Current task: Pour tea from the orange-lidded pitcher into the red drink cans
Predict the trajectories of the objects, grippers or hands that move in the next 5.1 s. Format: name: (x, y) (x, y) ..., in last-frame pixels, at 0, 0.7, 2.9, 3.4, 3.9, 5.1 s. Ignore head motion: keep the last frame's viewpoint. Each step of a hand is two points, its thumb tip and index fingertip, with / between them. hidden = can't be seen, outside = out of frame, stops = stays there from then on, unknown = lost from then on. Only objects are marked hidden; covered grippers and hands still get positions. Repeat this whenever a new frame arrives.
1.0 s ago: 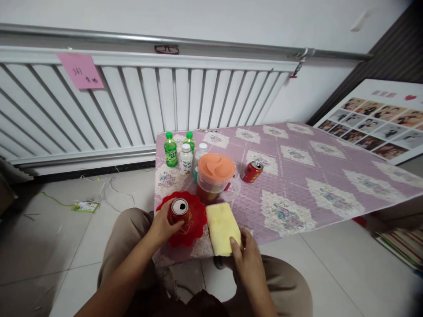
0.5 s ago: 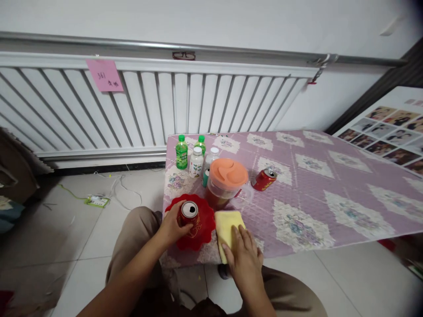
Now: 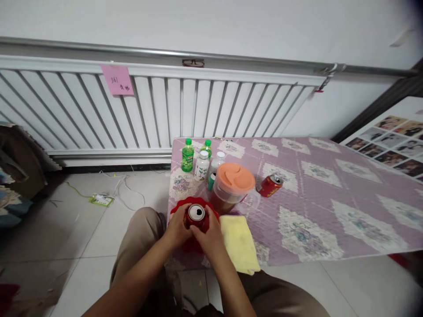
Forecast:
red drink can: (196, 217) (201, 220) (291, 200) (290, 201) (288, 201) (285, 199)
right hand: (193, 226)/(204, 206) (193, 227)/(204, 208) (281, 201)/(291, 199) unknown

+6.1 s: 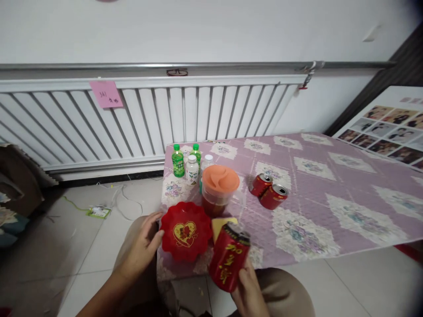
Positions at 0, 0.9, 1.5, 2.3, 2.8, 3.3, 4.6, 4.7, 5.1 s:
red drink can with dark rim: (229, 256) (185, 232) (184, 219) (184, 220) (185, 220) (186, 218) (183, 214) stops
orange-lidded pitcher: (219, 189) (219, 189) (219, 189) (219, 190) (219, 185) (237, 195) (215, 220) (214, 220) (218, 219)
left hand: (160, 227)/(161, 215) (186, 250)/(185, 219) (184, 230)/(183, 207) (183, 228)/(184, 208) (183, 228)/(183, 207) (183, 229)/(182, 207) (179, 227)/(175, 203) stops
right hand: (241, 266)/(231, 243) (210, 257)/(208, 238) (211, 262)/(209, 250) (233, 192)/(233, 203) (234, 180)/(237, 192) (255, 180)/(264, 199) (214, 204)/(231, 214) (212, 203)/(229, 213) (218, 204)/(230, 209)

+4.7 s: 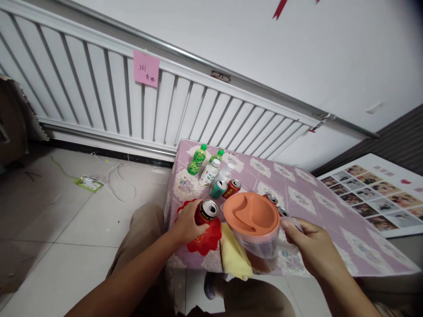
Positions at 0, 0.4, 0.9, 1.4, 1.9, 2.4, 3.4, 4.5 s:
orange-lidded pitcher: (254, 229) (249, 228) (245, 228) stops
right hand: (275, 218)/(280, 228) (270, 218)/(271, 224) (262, 216)/(264, 220) (259, 213)/(259, 217) stops

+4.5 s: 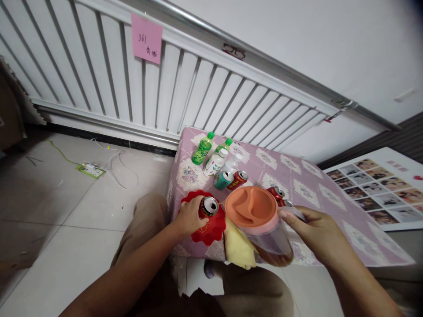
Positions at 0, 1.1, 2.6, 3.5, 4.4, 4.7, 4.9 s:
right hand: (275, 212)/(274, 215) (276, 211)/(275, 214) (279, 210)/(281, 218) (279, 211)/(281, 218) (277, 211)/(283, 220) stops

